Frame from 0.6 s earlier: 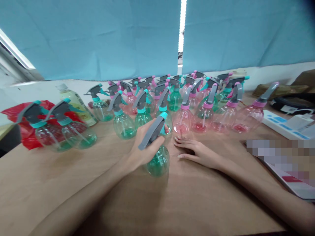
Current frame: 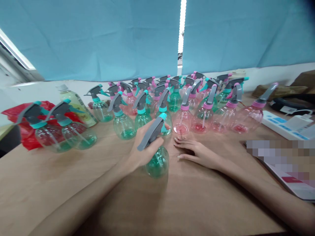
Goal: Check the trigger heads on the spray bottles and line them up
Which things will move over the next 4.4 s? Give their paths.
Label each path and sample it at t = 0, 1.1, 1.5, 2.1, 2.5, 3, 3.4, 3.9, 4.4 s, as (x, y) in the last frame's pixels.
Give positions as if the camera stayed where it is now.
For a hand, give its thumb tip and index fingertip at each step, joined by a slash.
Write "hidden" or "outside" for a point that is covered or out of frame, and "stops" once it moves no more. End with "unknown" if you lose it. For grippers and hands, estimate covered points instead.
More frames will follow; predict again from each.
green spray bottle with grey trigger: (156, 153) (157, 152) (157, 153) (157, 153) (158, 153) (159, 153) (152, 153) (110, 149) (98, 134)
left hand: (161, 139)/(168, 131) (164, 138)/(170, 125) (162, 138)/(169, 129) (162, 138)/(165, 136) (164, 136)/(169, 124) (171, 135)/(169, 124) (166, 145)/(158, 121) (94, 166)/(88, 149) (75, 173)/(78, 164)

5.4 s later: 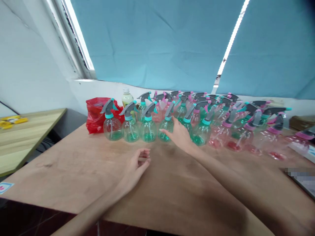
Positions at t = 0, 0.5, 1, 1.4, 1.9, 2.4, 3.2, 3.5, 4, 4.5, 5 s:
green spray bottle with grey trigger: (167, 126) (166, 128) (190, 153) (218, 166) (221, 160) stops
left hand: (149, 158)/(149, 153) (156, 165)/(156, 162) (190, 158)/(182, 145) (240, 155)/(230, 139) (232, 150)/(237, 139) (228, 150)/(231, 147) (229, 149)/(231, 141) (231, 148)/(232, 141) (236, 145)/(233, 139) (233, 147)/(233, 144) (230, 146)/(232, 146)
right hand: (163, 129)/(172, 117) (163, 130)/(170, 121) (189, 159)/(193, 149) (213, 175)/(214, 157) (229, 164)/(217, 148) (218, 164)/(211, 150) (217, 165)/(211, 150) (218, 165)/(211, 150) stops

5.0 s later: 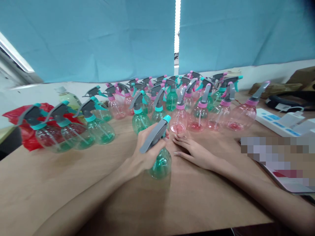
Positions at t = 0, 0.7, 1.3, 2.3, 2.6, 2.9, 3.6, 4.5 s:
left hand: (166, 139)/(168, 138) (165, 140)/(168, 133) (166, 140)/(168, 136) (164, 144)/(169, 141) (164, 145)/(168, 143) (164, 144)/(166, 142) (170, 142)/(173, 136) (166, 144)/(165, 142)

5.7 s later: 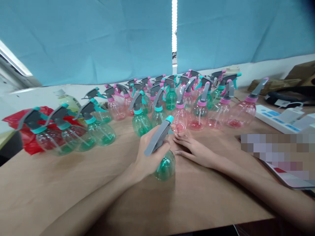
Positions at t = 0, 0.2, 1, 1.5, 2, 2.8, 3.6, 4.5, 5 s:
green spray bottle with grey trigger: (163, 156) (163, 156) (162, 156) (162, 155) (162, 155) (163, 155) hidden (120, 127) (120, 126)
left hand: (168, 142)/(169, 140) (168, 142)/(172, 136) (168, 141)/(167, 141) (166, 141)/(170, 135) (166, 140)/(168, 138) (169, 139)/(167, 126) unknown

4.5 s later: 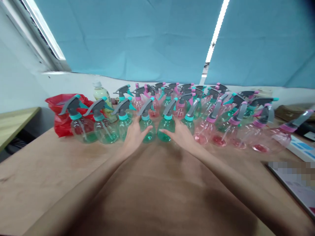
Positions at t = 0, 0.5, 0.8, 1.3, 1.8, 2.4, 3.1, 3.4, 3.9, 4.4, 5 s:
green spray bottle with grey trigger: (167, 125) (166, 126) (167, 135) (185, 163) (212, 164) (206, 152) (207, 152) (206, 152) stops
left hand: (152, 126)/(144, 115) (149, 143)/(141, 126) (160, 143)/(150, 126) (204, 151)/(196, 134) (217, 147)/(223, 138) (212, 141)/(217, 134) (213, 140)/(212, 141) stops
right hand: (161, 130)/(172, 116) (161, 130)/(170, 117) (163, 142)/(167, 126) (178, 174)/(182, 154) (211, 178)/(206, 157) (203, 159)/(196, 149) (205, 160)/(197, 149) stops

